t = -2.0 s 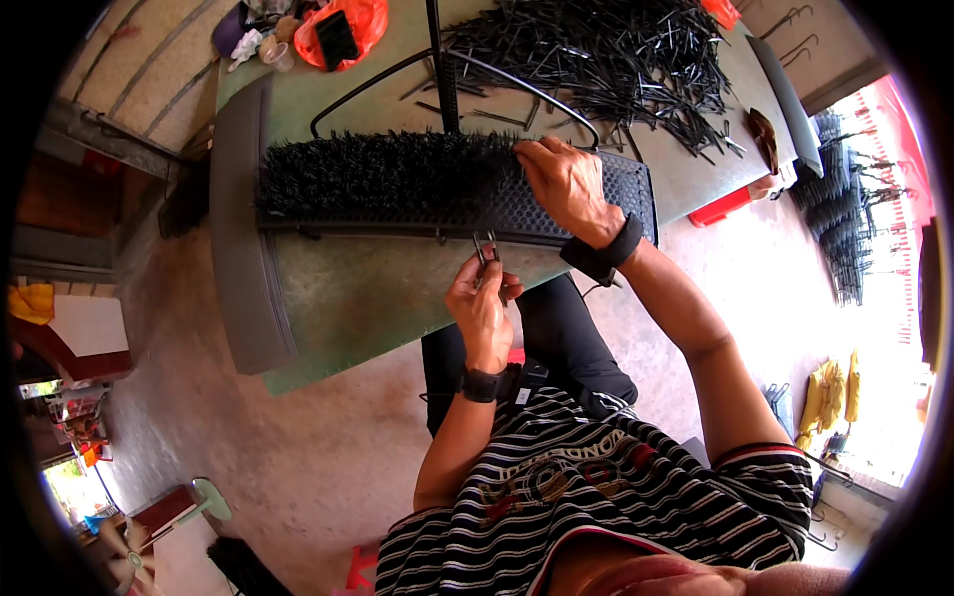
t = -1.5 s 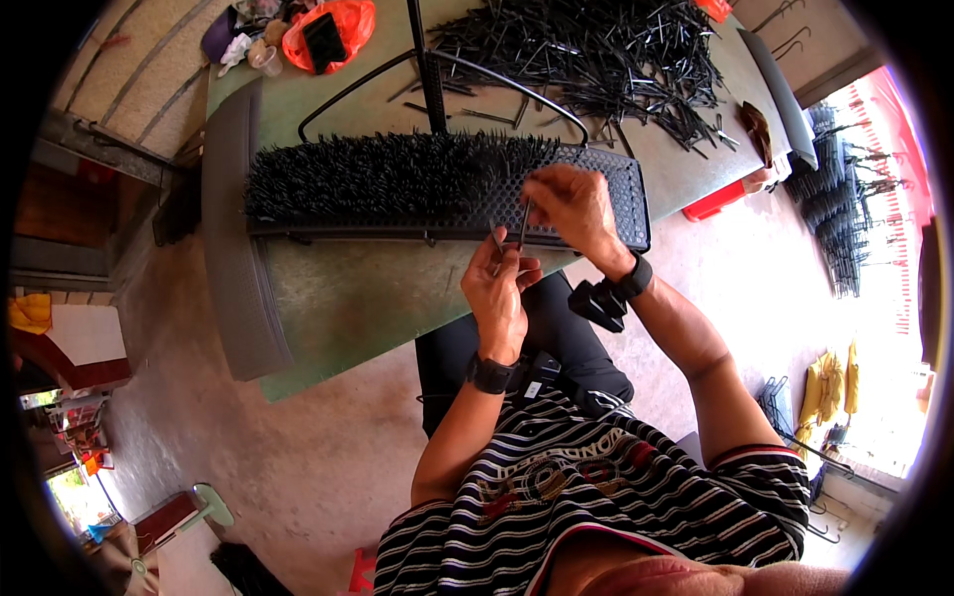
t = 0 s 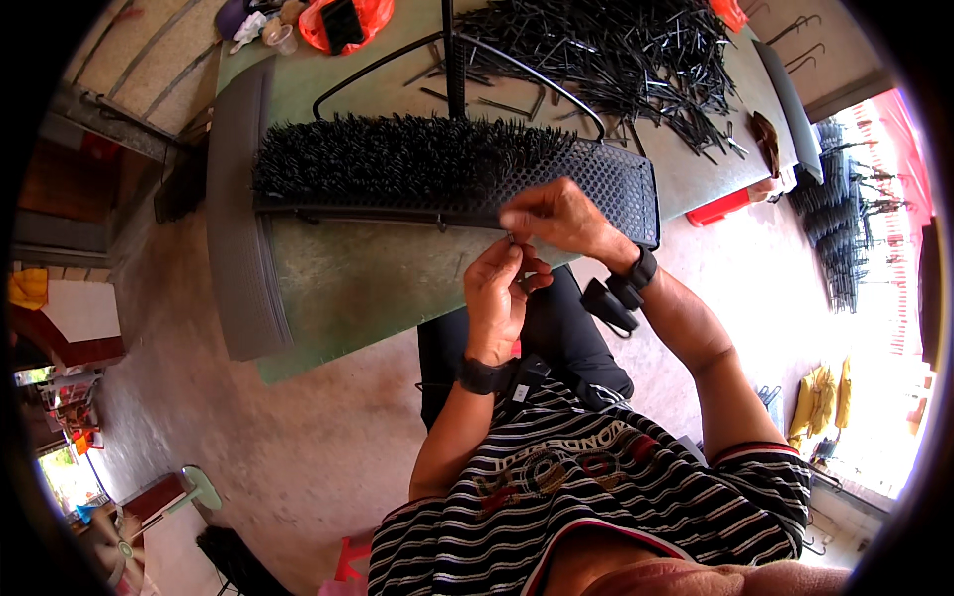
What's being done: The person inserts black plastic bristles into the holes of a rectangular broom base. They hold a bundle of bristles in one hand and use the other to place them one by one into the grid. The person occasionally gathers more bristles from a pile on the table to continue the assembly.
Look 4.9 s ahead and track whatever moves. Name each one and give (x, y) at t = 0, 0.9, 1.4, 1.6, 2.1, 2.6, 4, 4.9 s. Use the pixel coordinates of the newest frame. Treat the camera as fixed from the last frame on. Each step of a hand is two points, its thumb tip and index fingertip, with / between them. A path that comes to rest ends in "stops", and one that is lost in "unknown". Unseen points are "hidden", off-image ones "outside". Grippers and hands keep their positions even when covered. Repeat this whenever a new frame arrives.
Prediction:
bundle of black bristles: hidden hidden hidden hidden hidden (592, 94) (596, 99) (628, 91)
left hand: (513, 248)/(524, 235) (521, 267)/(518, 250) (566, 226)/(568, 210) (576, 204)/(579, 195) (572, 204)/(574, 193) (576, 206)/(575, 189) (614, 167)/(620, 140) (636, 119)/(632, 104)
right hand: (512, 215)/(512, 209) (480, 199)/(479, 191) (687, 150)/(699, 113) (664, 162)/(674, 105) (619, 132)/(638, 80) (604, 116)/(617, 76) (621, 108)/(623, 91) (614, 111)/(626, 89)

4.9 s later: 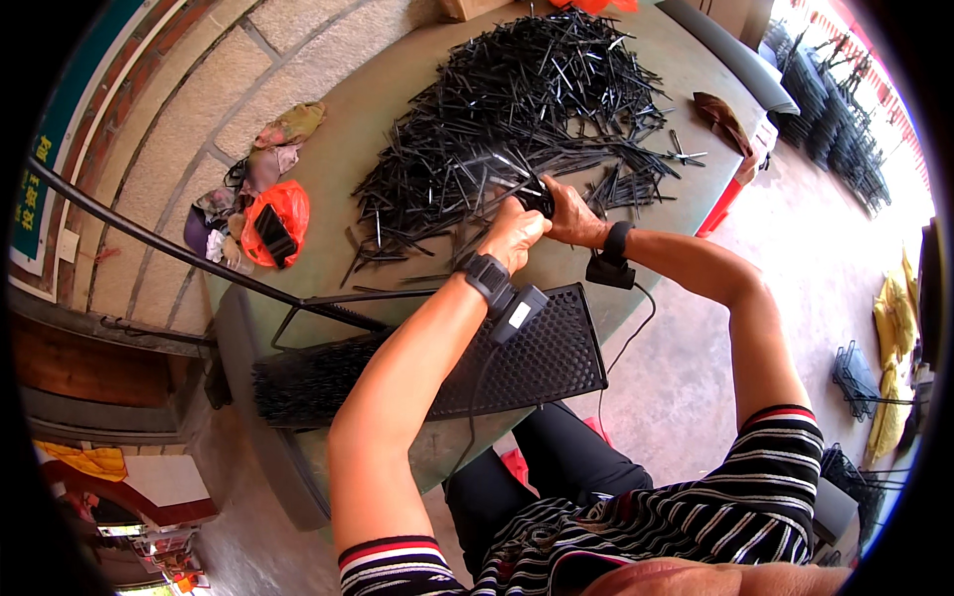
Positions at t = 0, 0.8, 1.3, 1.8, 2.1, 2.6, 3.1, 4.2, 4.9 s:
bundle of black bristles: (532, 191) (553, 207) (546, 164) (483, 166) (484, 165) (490, 161) (457, 175) (446, 177) (479, 178)
left hand: (550, 223)/(543, 202) (552, 227)/(543, 181) (523, 219)/(519, 198) (522, 167)/(503, 149) (514, 179)/(506, 157) (512, 200)/(508, 190) (490, 177)/(491, 179) (446, 151)/(444, 152) (521, 185)/(509, 175)
right hand: (529, 221)/(532, 186) (552, 231)/(552, 178) (536, 180)/(540, 139) (489, 173)/(465, 160) (460, 152)/(454, 157) (477, 113)/(471, 130) (501, 68)/(508, 86) (489, 196)/(504, 207) (460, 155)/(450, 122)

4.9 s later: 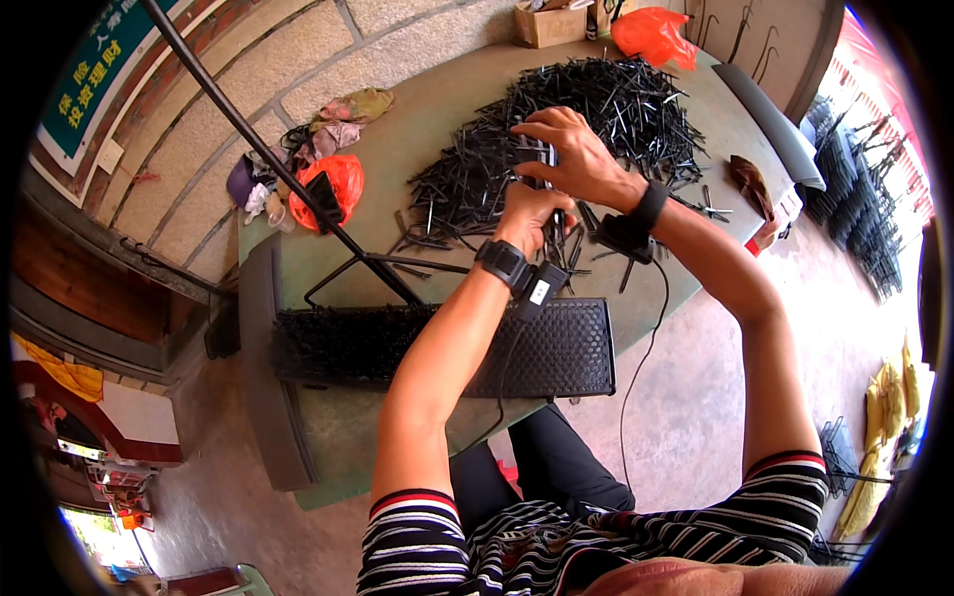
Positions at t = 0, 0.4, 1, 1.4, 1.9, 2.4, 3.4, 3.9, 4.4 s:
bundle of black bristles: (543, 186) (550, 225) (395, 429) (373, 422) (385, 426) (378, 426) (407, 418) (430, 447) (423, 449)
single black bristle: hidden hidden hidden hidden hidden (398, 411) (403, 417) (425, 428) hidden
left hand: (576, 201)/(567, 190) (571, 224)/(572, 226) (425, 433)/(418, 425) (387, 426)/(374, 407) (409, 423)/(359, 414) (399, 420)/(363, 406) (426, 436)/(417, 423) (438, 450)/(446, 435) (429, 435)/(435, 434)
right hand: (533, 162)/(530, 133) (581, 109)/(593, 101) (475, 476)/(465, 422) (362, 462)/(362, 400) (372, 450)/(368, 402) (361, 438)/(363, 414) (400, 413)/(407, 412) (426, 431)/(423, 425) (442, 461)/(432, 452)

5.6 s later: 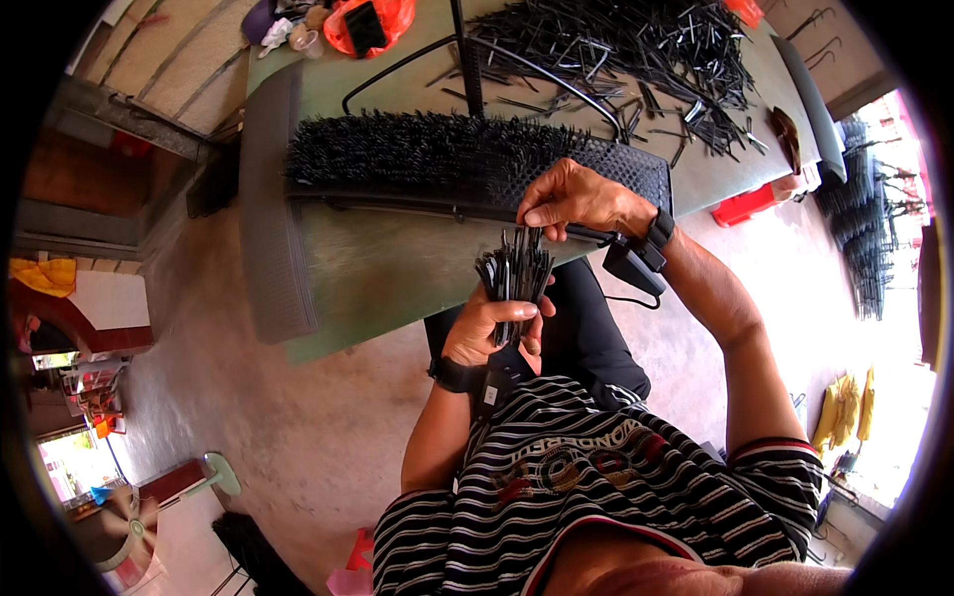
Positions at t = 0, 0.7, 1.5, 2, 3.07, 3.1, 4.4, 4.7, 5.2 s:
bundle of black bristles: (514, 277) (539, 265) (545, 246) (553, 250) (541, 271) (535, 268) (540, 240) (542, 233) (545, 227)
single black bristle: hidden hidden hidden (557, 213) (555, 167) (558, 163) hidden hidden hidden
left hand: (529, 311)/(547, 281) (552, 295)/(566, 266) (572, 261)/(570, 251) (579, 272)/(575, 258) (565, 286)/(563, 277) (561, 284)/(558, 273) (570, 247)/(565, 236) (571, 245)/(566, 234) (579, 236)/(573, 225)
right hand: (526, 222)/(518, 219) (562, 200)/(555, 200) (577, 227)/(582, 209) (566, 191)/(567, 200) (551, 174)/(562, 172) (557, 167)/(566, 164) (628, 123)/(634, 115) (611, 124)/(616, 116) (587, 186)/(590, 189)

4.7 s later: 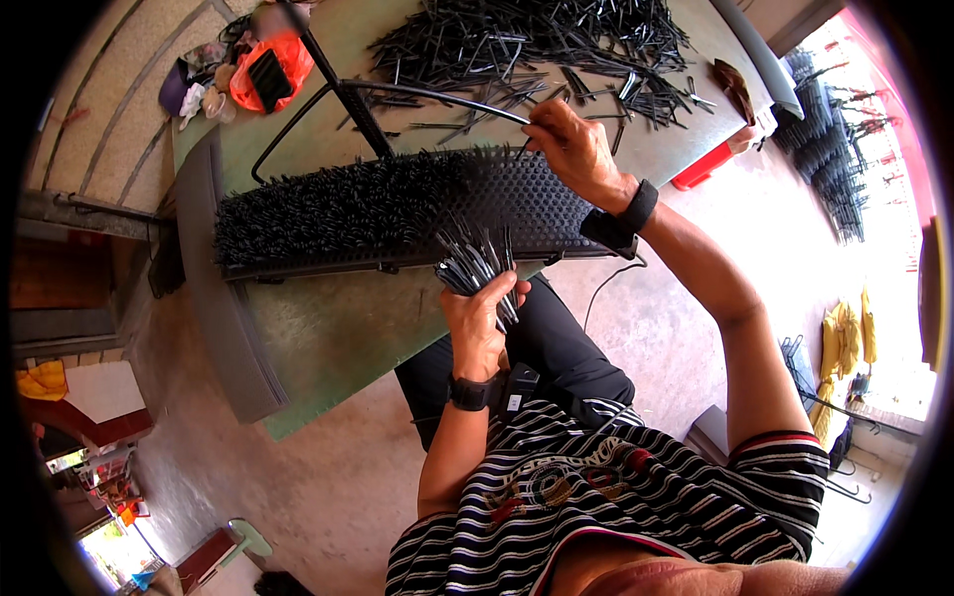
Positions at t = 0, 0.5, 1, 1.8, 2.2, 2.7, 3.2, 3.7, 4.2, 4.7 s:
bundle of black bristles: (479, 268) (480, 262) (483, 263) (492, 263) (490, 262) (487, 264) (480, 266) (500, 263) (491, 265) (487, 266)
single black bristle: hidden (512, 242) (533, 143) hidden hidden hidden hidden hidden hidden hidden
single black bristle: hidden hidden hidden (543, 173) (539, 152) hidden hidden hidden hidden hidden
single black bristle: hidden hidden hidden hidden hidden hidden hidden (539, 268) (555, 147) (540, 150)
left hand: (512, 274)/(505, 263) (518, 264)/(509, 253) (518, 268)/(506, 252) (529, 263)/(521, 253) (525, 265)/(519, 256) (520, 265)/(511, 249) (514, 263)/(507, 254) (531, 264)/(525, 253) (527, 272)/(518, 260) (523, 267)/(514, 251)
right hand: (531, 131)/(535, 120) (516, 207)/(521, 208) (549, 128)/(550, 117) (557, 146)/(555, 141) (553, 131)/(558, 120) (530, 182)/(542, 183) (550, 244)/(542, 230) (540, 235)/(542, 242) (568, 132)/(569, 114) (546, 155)/(549, 150)

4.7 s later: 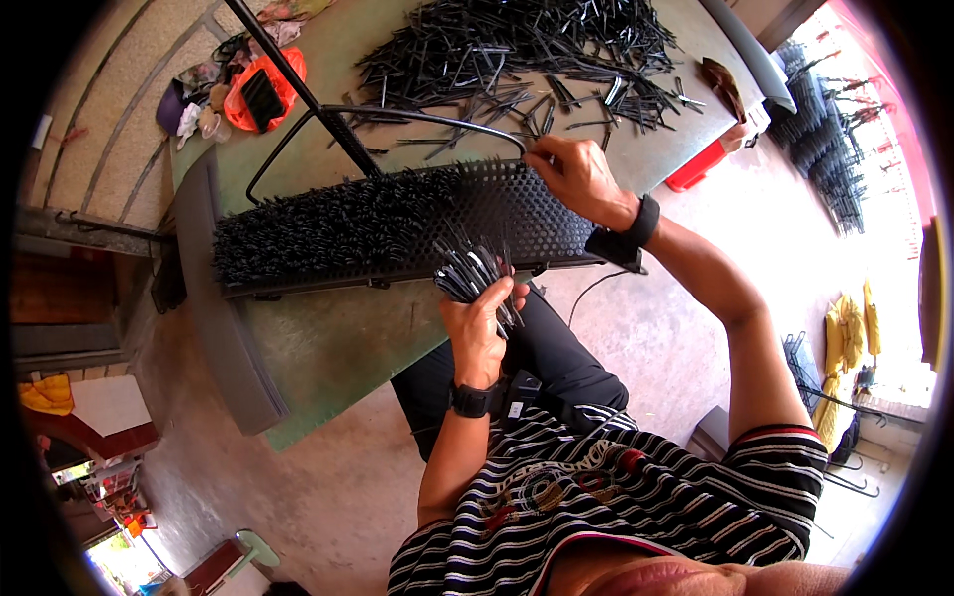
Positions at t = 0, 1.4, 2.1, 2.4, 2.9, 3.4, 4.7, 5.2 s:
bundle of black bristles: (475, 277) (498, 267) (497, 270) (521, 271) (527, 278) (508, 272) stops
single black bristle: hidden (532, 262) (551, 163) hidden hidden hidden hidden hidden
left hand: (511, 278)/(502, 262) (530, 268)/(522, 258) (533, 267)/(523, 262) (556, 284)/(548, 273) (558, 294)/(552, 282) (542, 280)/(534, 272) (540, 273)/(535, 266) (538, 265)/(531, 255)
right hand: (530, 166)/(534, 161) (525, 222)/(527, 222) (561, 147)/(563, 140) (539, 184)/(542, 185) (583, 127)/(583, 119) (574, 137)/(576, 128) (582, 131)/(587, 126) (549, 209)/(555, 203)

